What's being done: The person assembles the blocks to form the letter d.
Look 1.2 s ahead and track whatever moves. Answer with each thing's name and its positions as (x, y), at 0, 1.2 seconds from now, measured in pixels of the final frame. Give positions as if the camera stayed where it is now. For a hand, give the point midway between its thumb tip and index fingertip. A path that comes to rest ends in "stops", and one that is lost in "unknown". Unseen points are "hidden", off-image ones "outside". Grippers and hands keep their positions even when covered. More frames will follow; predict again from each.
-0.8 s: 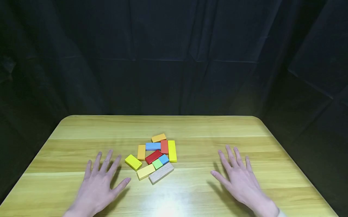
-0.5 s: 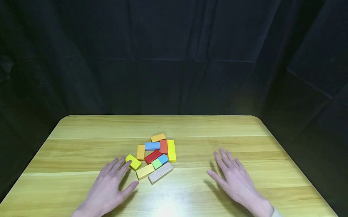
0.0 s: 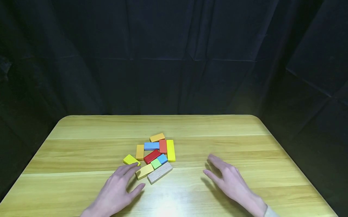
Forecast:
left hand: (151, 172) (162, 181)
right hand: (211, 160) (191, 154)

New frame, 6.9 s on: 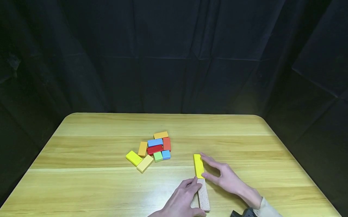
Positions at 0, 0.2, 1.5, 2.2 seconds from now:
left hand: (209, 195) (209, 195) (210, 193) (184, 175)
right hand: (206, 163) (206, 164) (206, 173) (206, 173)

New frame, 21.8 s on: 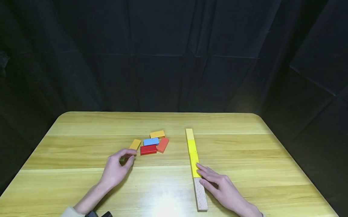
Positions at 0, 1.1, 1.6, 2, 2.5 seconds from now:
green cube: (122, 160) (108, 148) stops

